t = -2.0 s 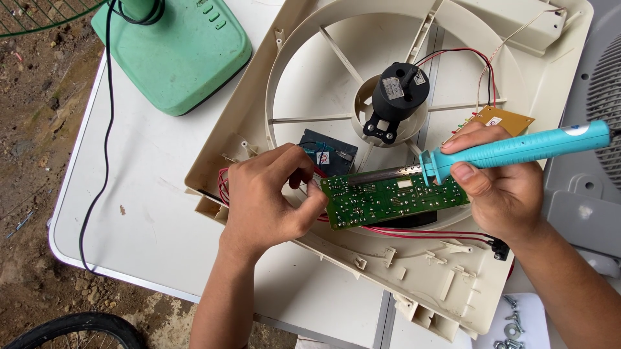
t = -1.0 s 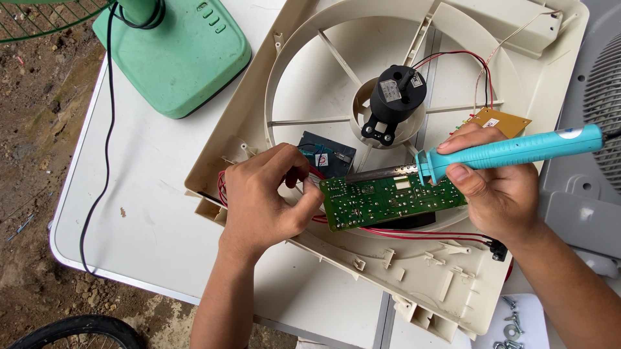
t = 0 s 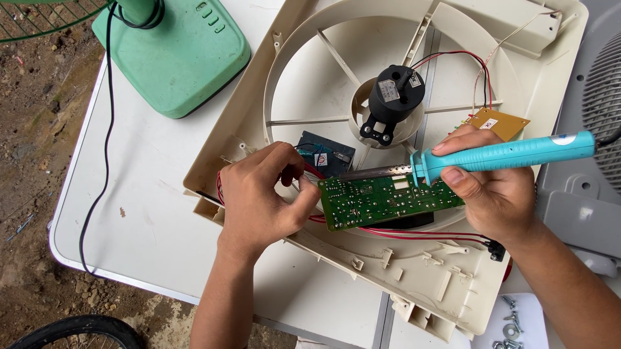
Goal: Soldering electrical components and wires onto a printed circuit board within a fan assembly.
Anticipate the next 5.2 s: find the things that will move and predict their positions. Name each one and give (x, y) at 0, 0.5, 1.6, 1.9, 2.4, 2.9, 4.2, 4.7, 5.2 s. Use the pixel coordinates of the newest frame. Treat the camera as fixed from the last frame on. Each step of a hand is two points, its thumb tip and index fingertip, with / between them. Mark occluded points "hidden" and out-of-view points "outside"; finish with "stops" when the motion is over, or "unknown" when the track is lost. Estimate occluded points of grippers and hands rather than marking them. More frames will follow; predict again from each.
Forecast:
thin solder wire: (312, 178) (312, 181) (312, 188) (311, 189) (308, 189) (306, 189) (311, 196) (310, 198) (315, 204)
left hand: (299, 182)/(295, 183) (298, 183)/(294, 185) (298, 189)/(291, 190) (296, 190)/(289, 191) (292, 191)/(287, 191) (289, 190)/(285, 189) (294, 198)/(287, 196) (293, 199)/(288, 198) (297, 204)/(294, 200)

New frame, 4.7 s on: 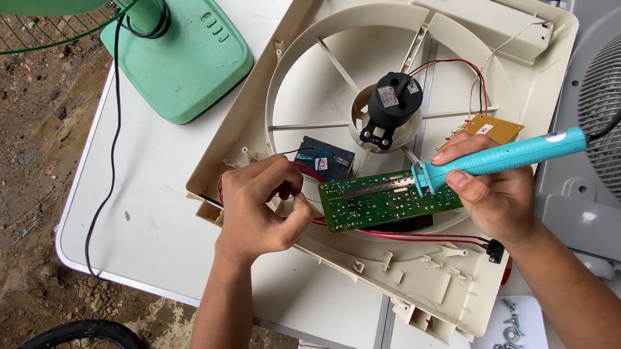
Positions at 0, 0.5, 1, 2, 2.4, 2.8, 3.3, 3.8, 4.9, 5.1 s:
left hand: (295, 202)/(289, 200) (299, 207)/(295, 203) (300, 208)/(297, 205) (305, 204)/(305, 202) (313, 206)/(311, 206) (313, 205)/(311, 205) (315, 208)/(315, 208) (315, 207)/(316, 208) (312, 214)/(311, 213) (310, 214)/(310, 214)

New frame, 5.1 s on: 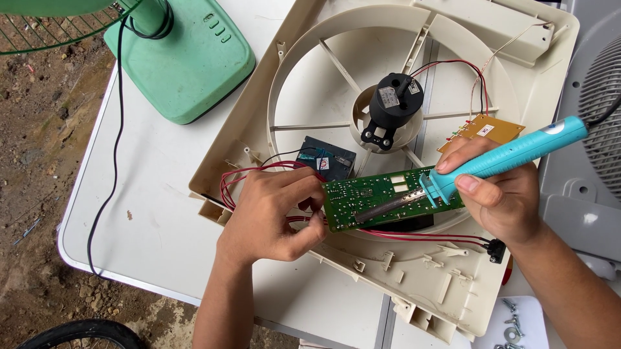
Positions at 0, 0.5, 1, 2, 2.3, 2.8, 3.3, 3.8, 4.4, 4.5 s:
thin solder wire: hidden (323, 216) (324, 212) (317, 207) (316, 205) (313, 208) (314, 209) (312, 215) (318, 218) (320, 219)
left hand: (312, 213)/(311, 213) (308, 214)/(306, 213) (308, 209)/(306, 207) (301, 207)/(299, 204) (298, 206)/(297, 203) (295, 209)/(295, 206) (294, 211)/(293, 206) (294, 214)/(292, 212) (301, 215)/(299, 212) (304, 215)/(302, 212)

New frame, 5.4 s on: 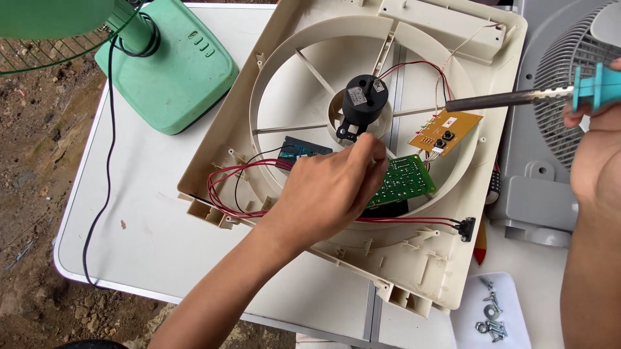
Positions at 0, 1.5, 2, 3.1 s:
turquoise soldering iron: (582, 89) outside outside outside
green circuit board: (383, 184) (364, 160) (321, 94) (420, 163)
yellow button circuit board: (445, 131) (466, 31) hidden (505, 116)
dark blue box module: (303, 152) (303, 152) (335, 172) (309, 162)
left hand: (384, 168)/(375, 162) (415, 21)/(413, 27) outside/(396, 9) (400, 145)/(423, 126)
right hand: outside/(602, 85) outside outside outside

